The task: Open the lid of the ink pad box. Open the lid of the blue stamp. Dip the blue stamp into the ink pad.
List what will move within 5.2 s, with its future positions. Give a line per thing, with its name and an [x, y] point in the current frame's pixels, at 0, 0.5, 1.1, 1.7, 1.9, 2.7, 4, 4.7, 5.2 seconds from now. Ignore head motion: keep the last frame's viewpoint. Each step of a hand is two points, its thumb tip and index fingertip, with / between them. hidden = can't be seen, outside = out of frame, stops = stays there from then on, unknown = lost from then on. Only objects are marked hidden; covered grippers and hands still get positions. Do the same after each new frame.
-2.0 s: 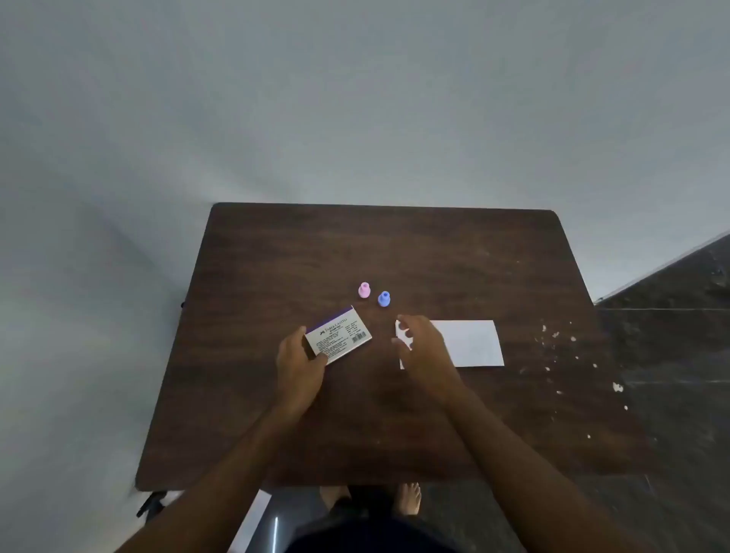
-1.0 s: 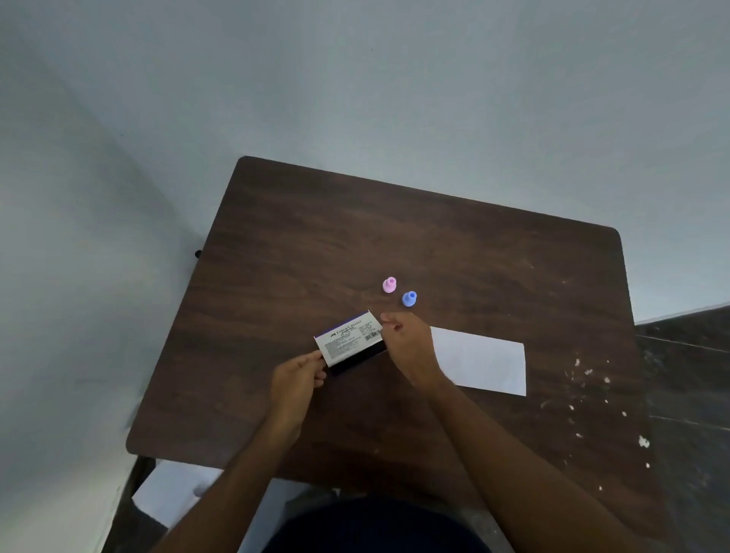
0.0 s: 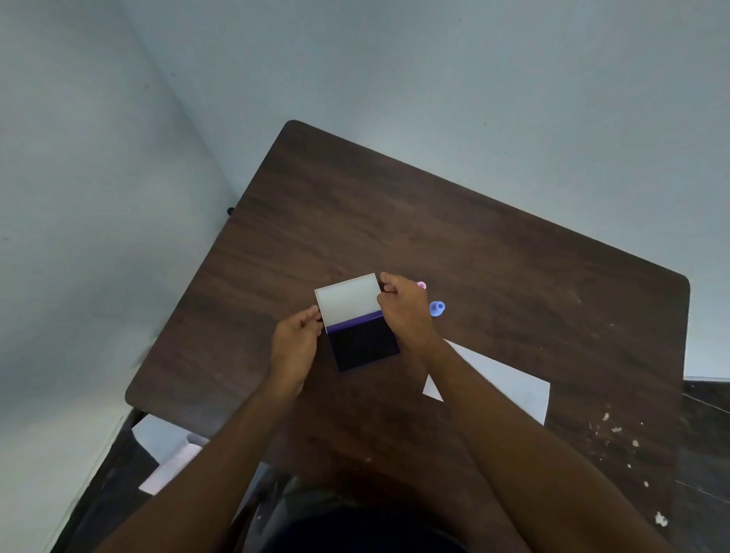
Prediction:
blue stamp: [438, 308] [438, 308] [439, 306] [450, 321] [455, 326] [467, 333] [481, 329] [476, 324] [444, 331]
blue stamp lid: hidden hidden hidden [440, 320] [444, 324] [458, 331] [414, 328] [421, 325] [421, 325]
left hand: [315, 327]/[315, 308] [340, 321]/[350, 307] [378, 322]/[395, 315] [442, 319]/[440, 305] [448, 327]/[444, 310] [472, 342]/[465, 316] [424, 335]/[416, 316] [428, 322]/[421, 306] [451, 347]/[435, 317]
right hand: [386, 292]/[382, 276] [447, 289]/[444, 284] [433, 306]/[442, 304] [449, 324]/[436, 318] [457, 327]/[442, 322] [472, 331]/[453, 321] [488, 333]/[467, 321] [486, 330]/[467, 315] [453, 333]/[434, 320]

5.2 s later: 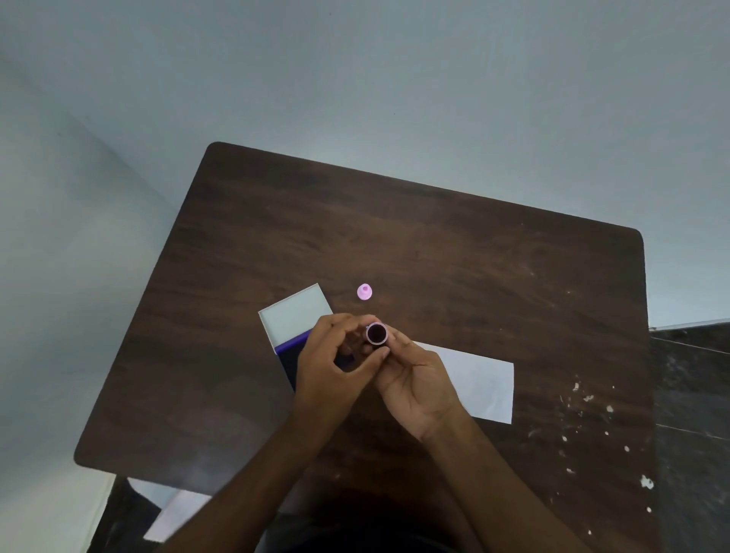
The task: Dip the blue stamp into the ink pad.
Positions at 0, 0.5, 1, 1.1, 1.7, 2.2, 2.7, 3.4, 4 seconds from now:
blue stamp: [376, 333] [350, 349] [327, 364] [322, 364] [323, 353] [318, 352] [316, 355] [315, 356] [374, 337]
left hand: [384, 349]/[365, 320] [358, 362]/[338, 334] [331, 384]/[309, 353] [327, 383]/[308, 352] [325, 394]/[291, 342] [321, 375]/[294, 331] [315, 375]/[294, 336] [313, 370]/[294, 334] [348, 364]/[330, 325]
right hand: [385, 334]/[368, 323] [356, 351]/[339, 337] [330, 367]/[314, 356] [327, 365]/[313, 356] [320, 350]/[328, 347] [314, 359]/[323, 345] [314, 377]/[316, 348] [310, 376]/[313, 344] [380, 341]/[366, 337]

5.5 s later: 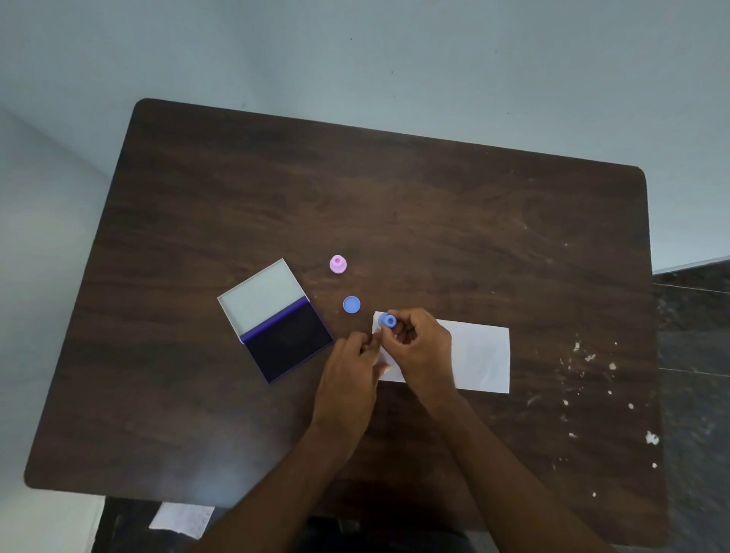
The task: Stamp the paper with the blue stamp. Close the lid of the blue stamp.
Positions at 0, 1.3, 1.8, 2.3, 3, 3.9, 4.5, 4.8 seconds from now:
blue stamp: [389, 320] [387, 321] [386, 321] [386, 320] [386, 320] [407, 317] [419, 315] [422, 316]
left hand: [387, 366]/[376, 344] [381, 358]/[375, 342] [380, 360]/[369, 346] [380, 361]/[371, 347] [380, 362]/[370, 347] [365, 335]/[349, 319] [359, 315]/[340, 285] [355, 306]/[341, 292]
right hand: [382, 328]/[393, 319] [377, 330]/[391, 323] [376, 328]/[388, 322] [377, 326]/[389, 323] [376, 328]/[389, 322] [410, 319]/[410, 310] [423, 321]/[408, 314] [426, 322]/[411, 315]

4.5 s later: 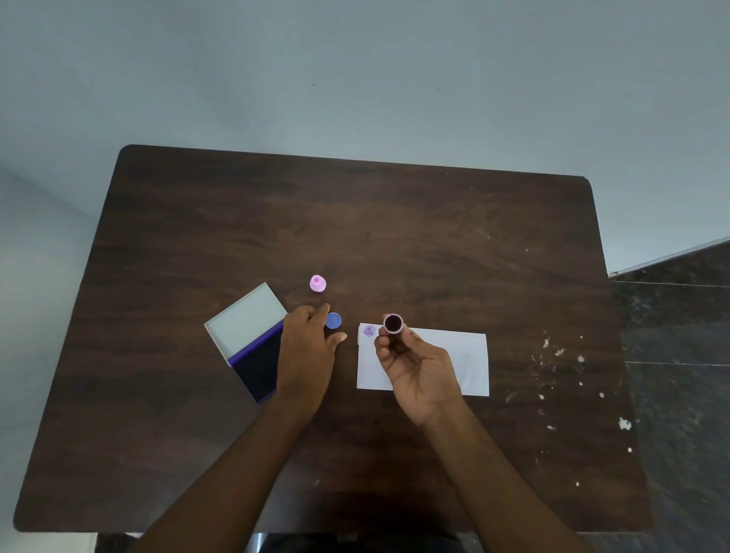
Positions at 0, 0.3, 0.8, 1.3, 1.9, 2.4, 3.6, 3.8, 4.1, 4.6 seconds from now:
blue stamp: [394, 324] [397, 324] [411, 316] [418, 318] [420, 320] [418, 322] [383, 312] [357, 304] [336, 301] [330, 303]
blue stamp lid: [333, 320] [332, 319] [362, 325] [368, 324] [406, 323] [403, 322] [372, 313] [349, 307] [334, 305] hidden
left hand: [340, 330]/[320, 303] [336, 322]/[322, 309] [371, 334]/[370, 315] [378, 329]/[376, 298] [410, 335]/[396, 310] [406, 337]/[394, 310] [366, 324]/[350, 297] [334, 327]/[317, 305] [309, 336]/[296, 317] [297, 329]/[284, 310]
right hand: [397, 329]/[384, 324] [400, 330]/[386, 324] [414, 323]/[397, 315] [421, 325]/[403, 317] [421, 323]/[405, 313] [421, 322]/[403, 315] [389, 309]/[382, 302] [360, 300]/[362, 295] [335, 302]/[343, 293] [327, 305]/[337, 296]

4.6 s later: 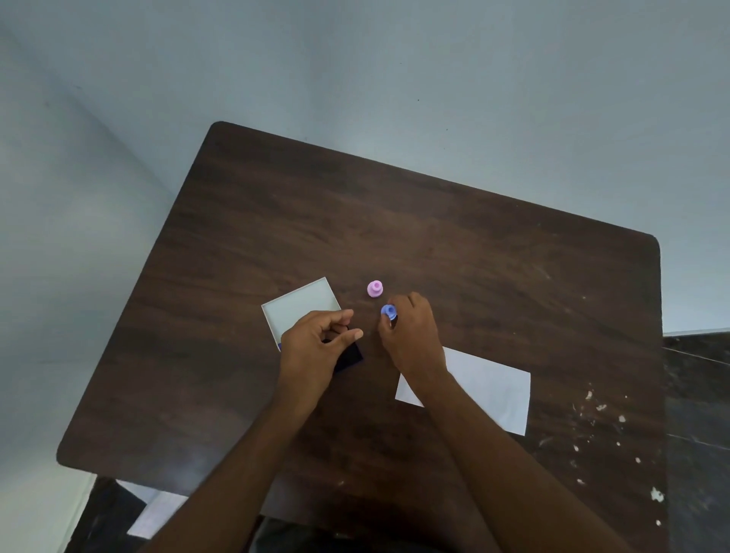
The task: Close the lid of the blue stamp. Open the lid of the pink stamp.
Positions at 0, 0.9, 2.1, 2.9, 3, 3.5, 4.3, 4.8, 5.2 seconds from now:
pink stamp: [375, 288] [375, 288] [415, 284] [469, 319] [472, 321] [478, 323] [484, 322] [492, 317] [484, 315]
pink stamp lid: hidden hidden [406, 282] [463, 320] [466, 322] [471, 324] [390, 297] [370, 295] [369, 298]
left hand: [358, 331]/[347, 309] [353, 334]/[344, 311] [387, 307]/[379, 290] [479, 334]/[464, 303] [485, 337]/[467, 306] [491, 339]/[466, 310] [397, 306]/[394, 285] [374, 306]/[372, 287] [427, 308]/[416, 292]
right hand: [382, 312]/[392, 305] [383, 304]/[394, 294] [422, 282]/[421, 278] [480, 324]/[456, 312] [482, 325]/[458, 312] [488, 325]/[471, 312] [498, 326]/[476, 310] [500, 318]/[476, 310] [492, 313]/[469, 313]

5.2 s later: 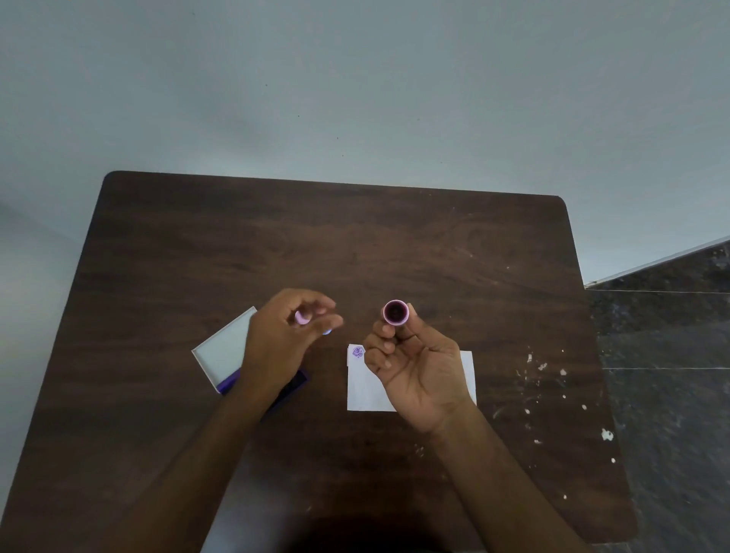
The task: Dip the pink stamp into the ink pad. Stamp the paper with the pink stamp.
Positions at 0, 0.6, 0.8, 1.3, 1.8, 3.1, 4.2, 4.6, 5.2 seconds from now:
pink stamp: [396, 312] [379, 321] [380, 327] [377, 337] [319, 348] [269, 378] [263, 381] [289, 369] [345, 354]
left hand: [342, 317]/[330, 304] [384, 337]/[371, 305] [385, 341]/[368, 313] [384, 353]/[369, 319] [269, 393]/[250, 368] [268, 403]/[237, 368] [267, 401]/[237, 367] [276, 406]/[231, 356] [350, 387]/[328, 331]
right hand: [397, 309]/[378, 314] [384, 318]/[355, 314] [384, 323]/[361, 319] [379, 337]/[354, 325] [326, 346]/[317, 343] [259, 384]/[275, 364] [261, 400]/[262, 373] [291, 363]/[286, 367] [344, 353]/[319, 340]

